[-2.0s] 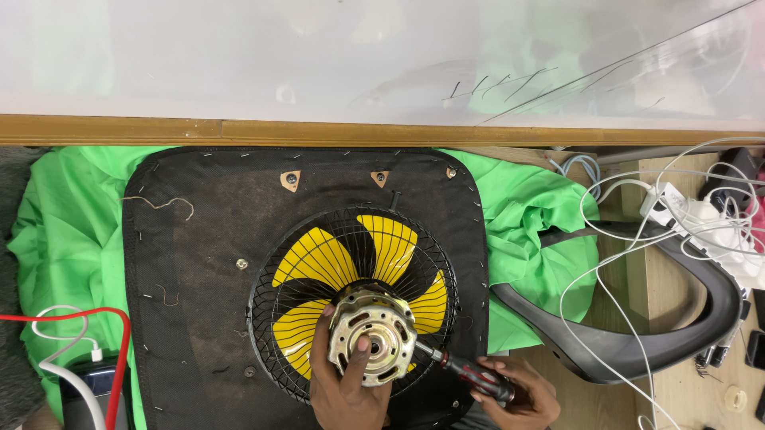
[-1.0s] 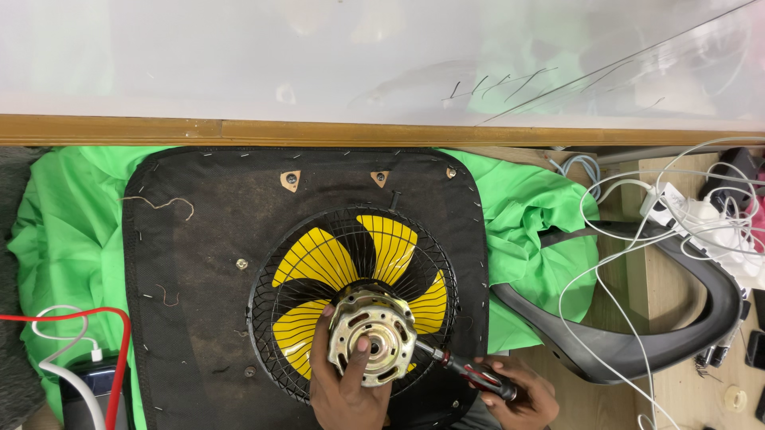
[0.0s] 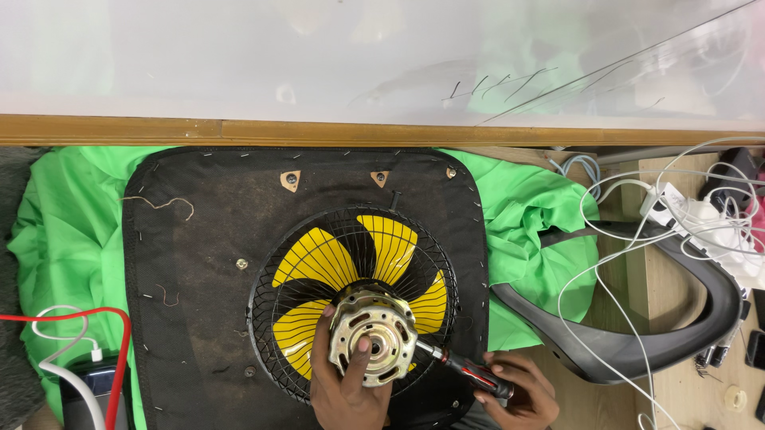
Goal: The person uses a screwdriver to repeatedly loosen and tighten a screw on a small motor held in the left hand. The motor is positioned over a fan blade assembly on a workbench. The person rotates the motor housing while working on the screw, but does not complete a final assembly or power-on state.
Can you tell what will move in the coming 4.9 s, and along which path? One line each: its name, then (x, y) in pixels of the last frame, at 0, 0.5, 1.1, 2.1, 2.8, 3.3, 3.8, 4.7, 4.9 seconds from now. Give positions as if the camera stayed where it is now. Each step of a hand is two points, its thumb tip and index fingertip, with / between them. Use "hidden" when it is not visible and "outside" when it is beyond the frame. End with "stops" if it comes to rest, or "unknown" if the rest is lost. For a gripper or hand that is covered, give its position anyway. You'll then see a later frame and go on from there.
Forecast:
right hand: (475, 390)/(496, 366) (473, 391)/(498, 366) (476, 383)/(496, 365) (479, 386)/(501, 365) (483, 388)/(503, 357) (488, 383)/(500, 357) (477, 387)/(493, 355) (481, 375)/(487, 349) (470, 390)/(489, 357)

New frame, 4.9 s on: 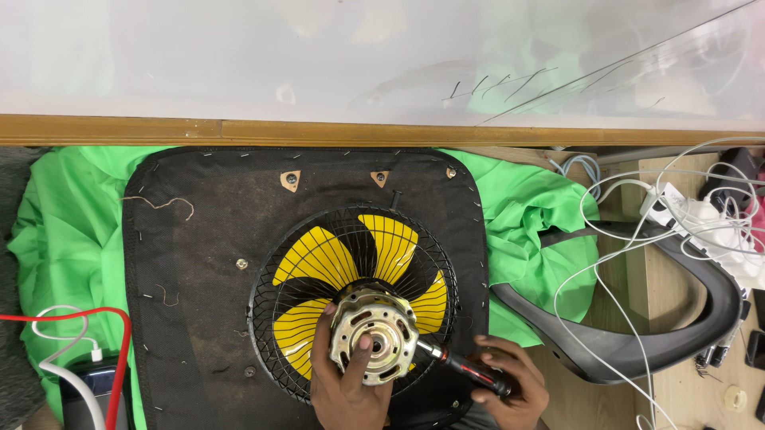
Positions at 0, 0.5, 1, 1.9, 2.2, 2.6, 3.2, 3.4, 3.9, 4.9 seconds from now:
black and red screwdriver: (463, 364) (464, 361) (462, 362) (461, 363) (460, 364) (461, 364) (460, 350) (465, 361) (483, 371) (466, 347)
left hand: (400, 344)/(365, 330) (396, 344)/(363, 330) (391, 348)/(375, 331) (393, 350)/(372, 331) (393, 347)/(372, 331) (391, 346)/(371, 329) (391, 342)/(360, 331) (390, 341)/(353, 333) (391, 341)/(343, 333) (390, 346)/(294, 348)
right hand: (470, 390)/(489, 358) (492, 373)/(484, 355) (479, 382)/(483, 352) (463, 393)/(488, 365) (489, 373)/(492, 350) (474, 381)/(487, 362) (502, 352)/(473, 340) (490, 377)/(490, 362) (517, 391)/(522, 373) (502, 348)/(479, 336)

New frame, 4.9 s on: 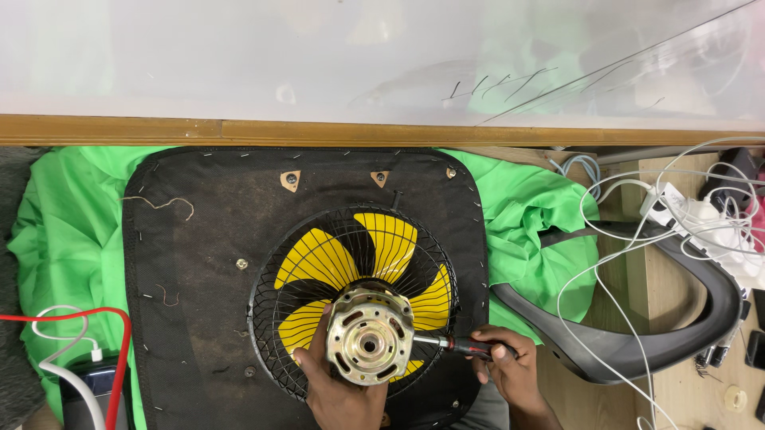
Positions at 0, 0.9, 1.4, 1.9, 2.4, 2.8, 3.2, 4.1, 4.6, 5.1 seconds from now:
black and red screwdriver: (464, 346) (456, 359) (454, 360) (460, 355) (463, 375) (467, 383) (462, 353) (491, 376) (473, 383) (471, 375)
left hand: (388, 346)/(290, 348) (392, 344)/(298, 341) (388, 341)/(300, 335) (392, 345)/(325, 333) (392, 351)/(359, 326) (388, 355)/(360, 328) (392, 352)/(356, 326) (399, 352)/(355, 328) (405, 356)/(359, 330) (404, 355)/(364, 327)
right hand: (500, 348)/(477, 336) (455, 373)/(471, 362) (453, 373)/(461, 346) (467, 370)/(463, 341) (478, 391)/(490, 378) (488, 407)/(504, 385) (486, 357)/(477, 341) (540, 412)/(542, 397) (521, 411)/(518, 390) (497, 400)/(501, 389)

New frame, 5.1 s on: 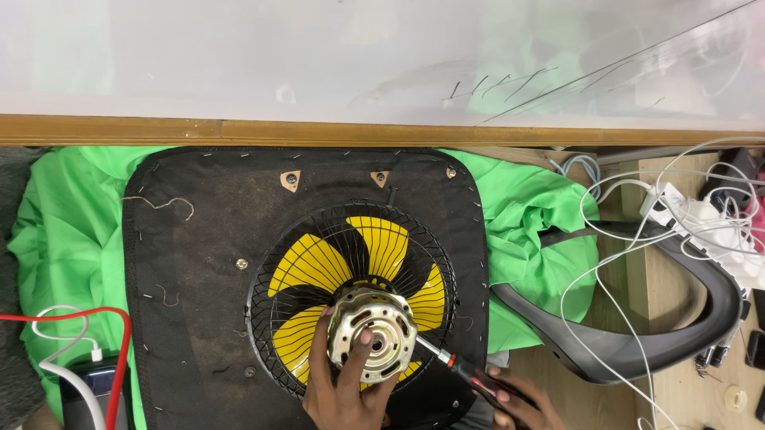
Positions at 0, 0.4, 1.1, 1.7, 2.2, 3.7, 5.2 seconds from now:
black and red screwdriver: (471, 375) (462, 341) (465, 335) (464, 346) (458, 351) (448, 364) (388, 412)
left hand: (404, 355)/(365, 327) (405, 354)/(357, 330) (405, 346)/(318, 355) (392, 355)/(317, 337) (399, 355)/(327, 355) (391, 334)/(303, 325) (396, 336)/(344, 329)
right hand: (497, 400)/(501, 388) (497, 353)/(487, 333) (503, 340)/(484, 325) (500, 361)/(490, 339) (462, 364)/(469, 344) (446, 380)/(448, 345) (400, 399)/(404, 388)

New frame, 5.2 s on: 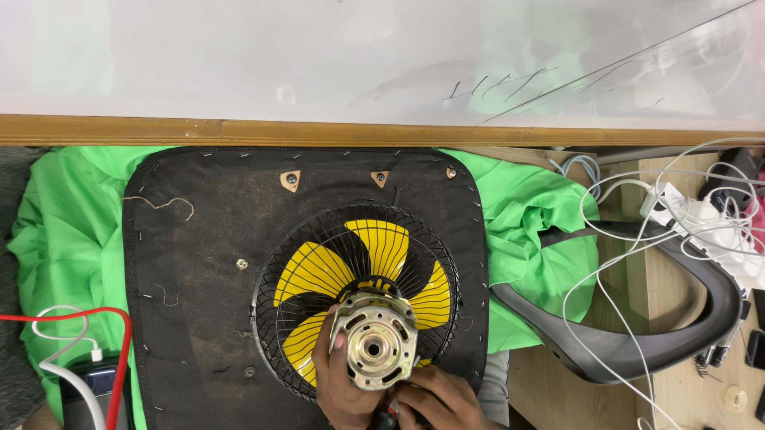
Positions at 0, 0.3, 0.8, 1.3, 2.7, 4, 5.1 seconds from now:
black and red screwdriver: (386, 413) (418, 404) (506, 367) (494, 380) (451, 360) (450, 353) (456, 370)
left hand: (394, 337)/(341, 330) (398, 338)/(327, 335) (422, 356)/(443, 407) (439, 386)/(441, 381) (391, 345)/(310, 327) (395, 345)/(330, 319) (394, 337)/(334, 312)
right hand: (398, 401)/(402, 390) (411, 399)/(420, 396) (492, 379)/(487, 365) (537, 386)/(497, 371) (453, 374)/(452, 343) (452, 371)/(444, 337) (455, 385)/(461, 352)

